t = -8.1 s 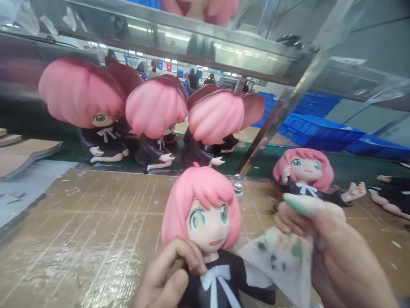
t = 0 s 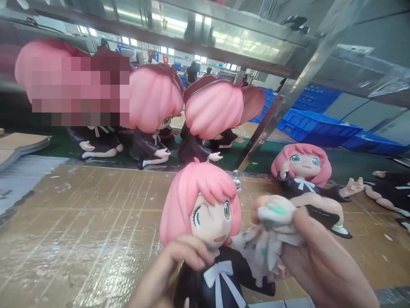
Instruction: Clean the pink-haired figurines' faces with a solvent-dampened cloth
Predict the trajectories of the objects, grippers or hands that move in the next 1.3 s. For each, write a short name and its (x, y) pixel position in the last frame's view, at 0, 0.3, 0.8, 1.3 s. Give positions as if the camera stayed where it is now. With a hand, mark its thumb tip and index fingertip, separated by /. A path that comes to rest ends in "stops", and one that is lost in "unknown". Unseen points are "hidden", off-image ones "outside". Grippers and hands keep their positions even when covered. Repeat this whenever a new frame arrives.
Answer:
stained white cloth: (269, 233) (257, 234) (248, 239) (254, 248)
pink-haired figurine in black dress: (206, 238) (200, 265) stops
left hand: (185, 274)/(205, 269) (263, 205)/(256, 214) (242, 174)/(225, 192) (263, 185)/(244, 199)
right hand: (293, 213)/(259, 210) (283, 210)/(263, 239) (257, 210)/(228, 217) (265, 242)/(244, 254)

